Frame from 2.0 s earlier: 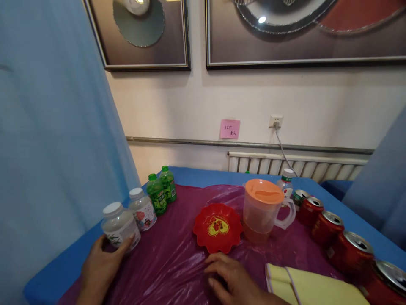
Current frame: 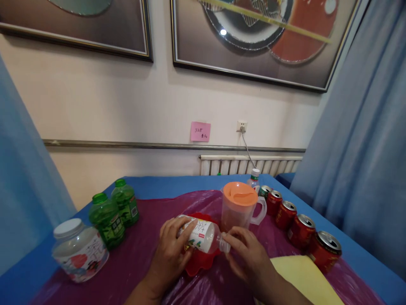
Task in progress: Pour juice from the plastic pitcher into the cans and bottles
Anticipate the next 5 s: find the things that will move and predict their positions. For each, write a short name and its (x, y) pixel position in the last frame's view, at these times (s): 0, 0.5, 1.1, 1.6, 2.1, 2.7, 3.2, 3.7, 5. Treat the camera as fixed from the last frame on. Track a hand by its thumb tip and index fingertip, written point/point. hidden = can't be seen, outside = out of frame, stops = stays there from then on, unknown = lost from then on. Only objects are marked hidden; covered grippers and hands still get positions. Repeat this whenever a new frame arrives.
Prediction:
clear plastic bottle with leaf-print label: (201, 235) (199, 230) (190, 225) (192, 226) (193, 230) stops
white bottle cap: (226, 244) (234, 244) (233, 284) stops
plastic pitcher with orange lid: (239, 208) (239, 208) (239, 208) (235, 214) (232, 200) (224, 199) stops
left hand: (188, 242)/(196, 222) (191, 239)/(190, 219) (193, 235)/(184, 218) (191, 240)/(185, 219) (193, 246)/(187, 223) (195, 247)/(190, 227) (195, 249)/(191, 228) stops
right hand: (232, 252)/(224, 235) (231, 256)/(229, 238) (251, 250)/(255, 235) (255, 192)/(259, 205) (237, 162)/(252, 172) (222, 166)/(240, 170) (218, 166)/(235, 169) stops

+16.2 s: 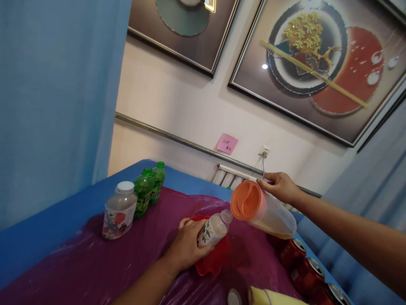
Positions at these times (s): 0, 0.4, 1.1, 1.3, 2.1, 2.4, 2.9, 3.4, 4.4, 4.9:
clear plastic bottle with leaf-print label: (214, 231) (213, 231) (213, 231) (213, 231) (214, 232) (213, 229) (206, 221) (207, 220) (209, 224) (207, 226)
white bottle cap: (234, 298) (234, 298) (234, 298) (234, 298) (234, 298) (234, 298) (234, 298) (234, 298) (235, 281) (229, 206)
plastic pitcher with orange lid: (263, 210) (263, 211) (263, 211) (262, 211) (262, 212) (257, 218) (255, 230) (263, 228) stops
left hand: (210, 250)/(211, 226) (209, 250)/(212, 225) (209, 250)/(212, 226) (209, 250)/(211, 225) (210, 250)/(212, 228) (210, 246)/(211, 223) (206, 232)/(202, 216) (208, 231)/(201, 214) (208, 234)/(203, 214) (204, 239)/(204, 216)
right hand: (256, 181)/(272, 188) (257, 182)/(271, 189) (257, 182)/(272, 188) (257, 182)/(272, 188) (256, 182)/(271, 189) (263, 187)/(276, 199) (277, 214)/(276, 225) (288, 249)/(287, 244) (237, 291)/(227, 269) (227, 209)/(232, 207)

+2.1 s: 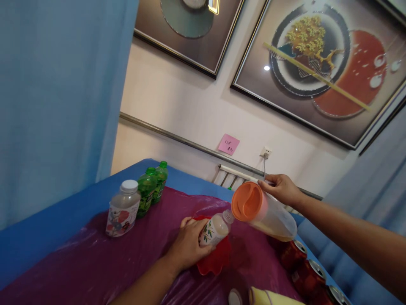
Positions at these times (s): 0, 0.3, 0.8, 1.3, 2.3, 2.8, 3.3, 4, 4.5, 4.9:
clear plastic bottle with leaf-print label: (215, 231) (215, 229) (208, 220) (209, 220) (210, 223) (208, 225) (210, 228) stops
white bottle cap: (235, 298) (235, 298) (235, 298) (235, 298) (236, 280) (231, 205) (228, 209) stops
plastic pitcher with orange lid: (263, 212) (258, 218) (255, 231) (263, 229) stops
left hand: (211, 249)/(213, 227) (211, 245)/(212, 223) (207, 231)/(204, 216) (210, 231)/(203, 214) (210, 233)/(204, 214) (206, 238)/(205, 216) (203, 242)/(209, 217) (205, 244)/(212, 219) (210, 240)/(212, 218) (206, 244)/(212, 219)
right hand: (258, 182)/(272, 190) (265, 188)/(277, 200) (278, 215)/(277, 226) (289, 249)/(288, 244) (238, 291)/(228, 268) (229, 208)/(233, 207) (228, 214)/(228, 205) (224, 216)/(228, 206) (231, 215)/(230, 202) (226, 215)/(229, 205)

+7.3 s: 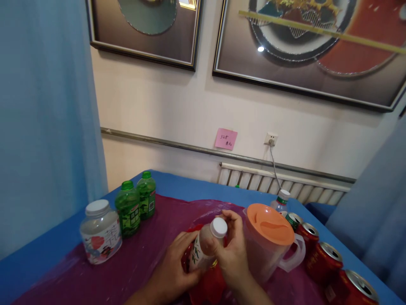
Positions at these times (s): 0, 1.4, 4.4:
clear plastic bottle with leaf-print label: (206, 248) (206, 239) (299, 239)
white bottle cap: (219, 227) (212, 220) (304, 217)
left hand: (202, 268)/(205, 234) (203, 256)/(201, 227) (163, 212)/(160, 205)

